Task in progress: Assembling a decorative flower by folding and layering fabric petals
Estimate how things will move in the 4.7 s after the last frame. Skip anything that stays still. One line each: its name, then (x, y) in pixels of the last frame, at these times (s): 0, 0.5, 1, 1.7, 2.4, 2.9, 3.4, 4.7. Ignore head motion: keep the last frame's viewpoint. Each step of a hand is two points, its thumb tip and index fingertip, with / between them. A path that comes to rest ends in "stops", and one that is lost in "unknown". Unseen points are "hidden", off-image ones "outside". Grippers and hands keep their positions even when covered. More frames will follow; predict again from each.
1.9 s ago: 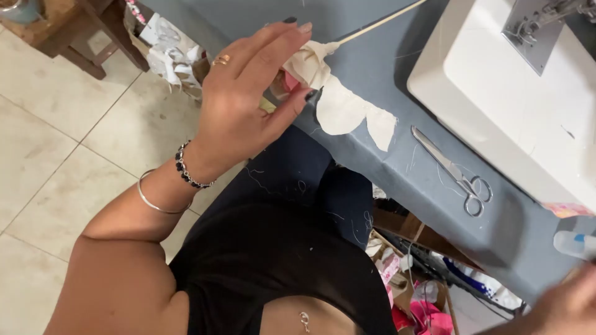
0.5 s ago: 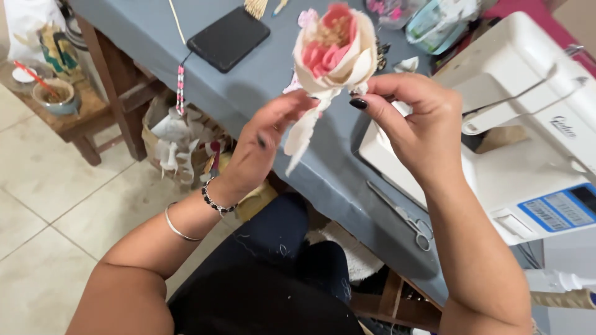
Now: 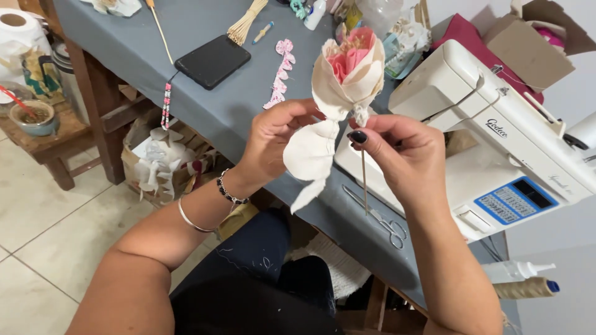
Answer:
cream and pink fabric flower on a wooden stick: (348, 74) (344, 96) (361, 111) (370, 111) (374, 113) (382, 106) (380, 132) (385, 162)
left hand: (320, 140)/(324, 108) (299, 127)/(315, 120) (318, 124)/(334, 120) (352, 138)/(360, 126) (367, 142)/(370, 142) (371, 137)/(374, 132) (370, 159)/(374, 146) (379, 177)/(364, 172)
right hand: (358, 133)/(358, 124) (345, 142)/(350, 136) (346, 152)/(349, 148) (356, 155)/(354, 155) (356, 160)/(354, 160) (377, 193)/(402, 176) (435, 161)/(434, 162) (415, 173)/(428, 158)

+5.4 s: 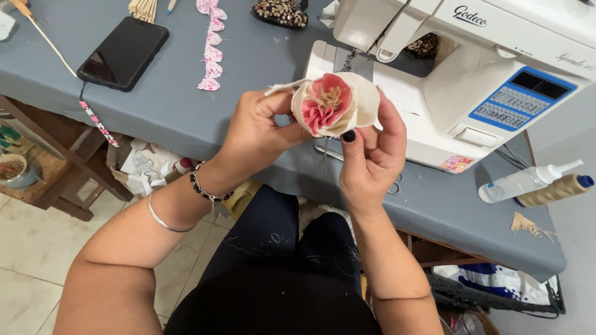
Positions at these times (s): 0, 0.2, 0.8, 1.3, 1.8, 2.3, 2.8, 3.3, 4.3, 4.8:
cream and pink fabric flower on a wooden stick: (331, 106) (339, 100) (379, 102) (415, 77) (403, 74) (397, 73) (400, 72) (396, 74) (419, 140) (387, 114)
left hand: (338, 130)/(317, 129) (339, 132)/(318, 125) (351, 120)/(345, 123) (355, 111)/(319, 93) (328, 83)/(341, 84) (327, 99)/(330, 109) (349, 115)/(354, 104) (343, 126)/(345, 121) (376, 149)/(367, 142) (354, 139)/(341, 127)
right hand: (350, 130)/(384, 97) (354, 130)/(394, 114) (359, 135)/(418, 117) (389, 114)/(438, 84) (382, 109)/(433, 76) (376, 111)/(424, 85) (374, 112)/(424, 86) (373, 112)/(419, 91) (391, 136)/(402, 106) (364, 152)/(416, 120)

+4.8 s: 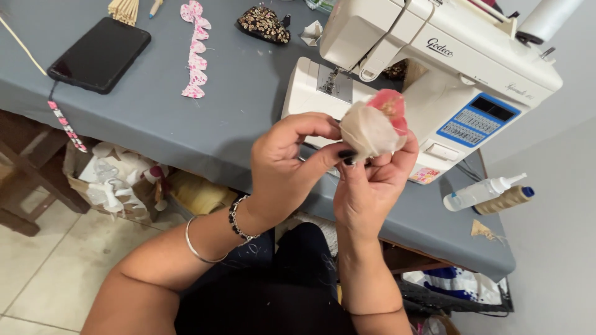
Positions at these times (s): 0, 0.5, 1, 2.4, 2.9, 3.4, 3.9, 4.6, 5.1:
cream and pink fabric flower on a wooden stick: (374, 126) (340, 167) (312, 166) (259, 271) (249, 249) (250, 223) (263, 215) (267, 218) (268, 224)
left hand: (346, 147)/(334, 136) (320, 195)/(311, 158) (292, 190)/(285, 174) (245, 262)/(246, 253) (230, 249)/(233, 241) (235, 236)/(232, 231) (246, 231)/(243, 225) (248, 231)/(247, 225) (250, 235)/(249, 229)
right hand: (353, 159)/(397, 132) (344, 201)/(363, 183) (310, 195)/(359, 181) (274, 254)/(273, 236) (274, 242)/(274, 223) (267, 243)/(272, 242) (265, 237)/(272, 235) (263, 244)/(273, 232) (280, 238)/(285, 230)

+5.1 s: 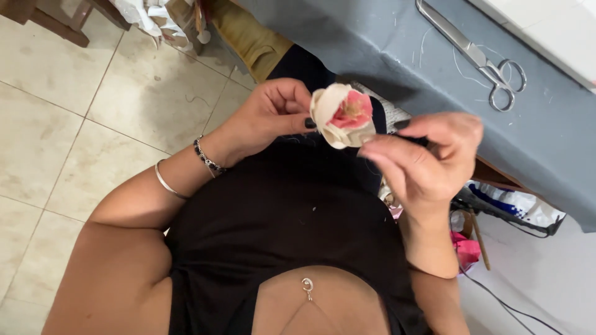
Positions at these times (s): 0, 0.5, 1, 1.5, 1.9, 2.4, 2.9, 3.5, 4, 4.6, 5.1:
cream and pink fabric flower on a wooden stick: (342, 115) (328, 140) (314, 171) (319, 168) (325, 173) (325, 179) (333, 176) (341, 179) (329, 179) (322, 184) (324, 174)
left hand: (314, 125)/(313, 115) (303, 139)/(307, 124) (296, 152)/(304, 146) (298, 151)/(305, 147) (301, 160)/(314, 156) (302, 163)/(315, 159) (308, 162)/(319, 157) (316, 167)/(332, 154) (307, 160)/(320, 157) (315, 160)/(322, 162) (316, 150)/(321, 154)
right hand: (361, 152)/(371, 140) (353, 139)/(374, 153) (346, 177)/(349, 147) (351, 156)/(361, 143) (339, 148)/(328, 145) (341, 150)/(343, 151) (346, 152)/(335, 140) (343, 160)/(323, 156) (344, 153)/(335, 132) (367, 145)/(357, 142) (345, 155)/(343, 149)

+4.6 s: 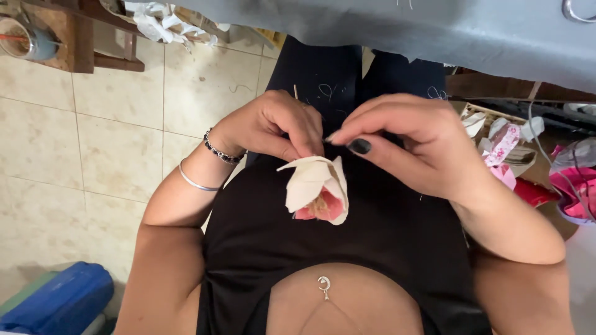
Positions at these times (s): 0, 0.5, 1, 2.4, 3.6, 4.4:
cream and pink fabric flower on a wooden stick: (316, 188) (315, 176) (329, 113) (318, 140) (285, 106) outside
left hand: (301, 163)/(312, 161) (301, 151)/(310, 152) (314, 116)/(305, 104) (296, 140)/(301, 119) (295, 107)/(299, 88) outside
right hand: (351, 138)/(337, 137) (336, 150)/(331, 144) (361, 125)/(346, 100) (363, 121)/(363, 112) (237, 193)/(222, 153) outside

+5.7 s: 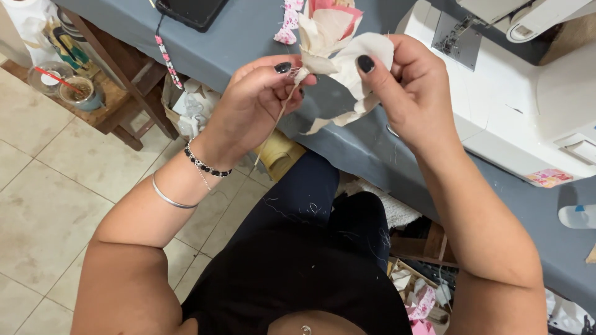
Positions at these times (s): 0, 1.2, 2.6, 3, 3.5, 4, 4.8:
cream and pink fabric flower on a wooden stick: (327, 35) (305, 74) (345, 190) (321, 214) (294, 206) (263, 160) (247, 124)
left hand: (286, 75)/(311, 62) (278, 108)/(292, 111) (311, 197)/(319, 192) (293, 214)/(301, 209) (270, 207)/(275, 202) (253, 179)/(251, 172) (237, 160)/(250, 144)
right hand: (362, 61)/(361, 59) (342, 133)/(342, 104) (355, 166)/(342, 166) (301, 174)/(321, 159) (305, 147)/(289, 173) (266, 106)/(255, 110) (252, 155)/(252, 147)

